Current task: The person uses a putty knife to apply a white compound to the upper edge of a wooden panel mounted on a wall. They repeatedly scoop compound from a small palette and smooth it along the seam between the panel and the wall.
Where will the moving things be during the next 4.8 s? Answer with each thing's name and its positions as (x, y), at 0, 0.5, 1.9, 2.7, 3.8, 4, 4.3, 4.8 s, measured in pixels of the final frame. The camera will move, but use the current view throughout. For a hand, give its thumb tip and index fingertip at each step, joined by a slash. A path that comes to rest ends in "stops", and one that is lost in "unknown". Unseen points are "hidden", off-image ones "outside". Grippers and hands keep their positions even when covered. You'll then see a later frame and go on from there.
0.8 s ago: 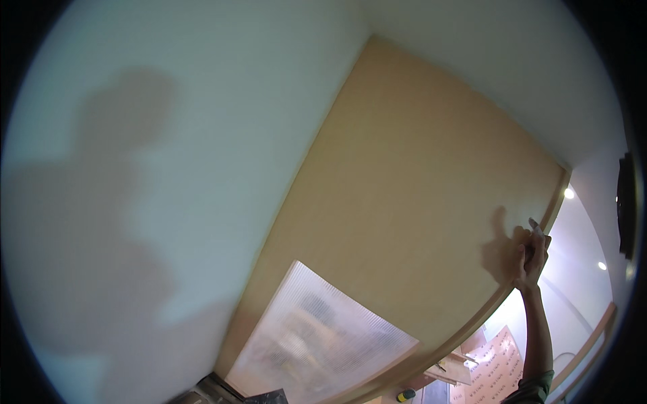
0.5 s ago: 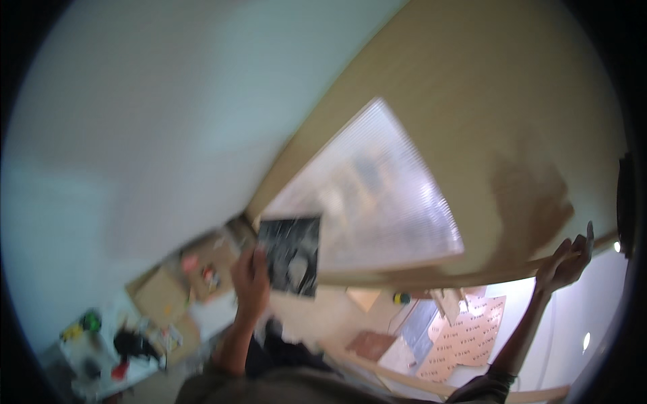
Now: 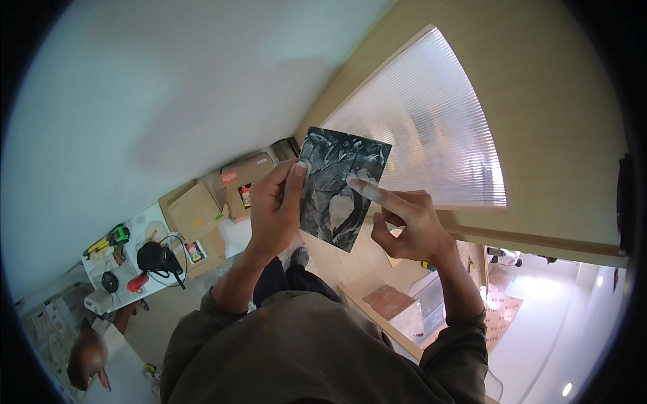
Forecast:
dark rectangular palette smeared with compound: (340, 186) (341, 175) (357, 148) (356, 150) (356, 146) (355, 147) (355, 148) (374, 142)
left hand: (299, 166)/(310, 177) (302, 155)/(311, 170) (330, 139)/(329, 156) (330, 144)/(331, 149) (331, 141)/(330, 141) (331, 143)/(332, 145) (331, 143)/(330, 145) (353, 134)/(349, 135)
right hand: (384, 222)/(356, 183) (383, 219)/(359, 201) unknown

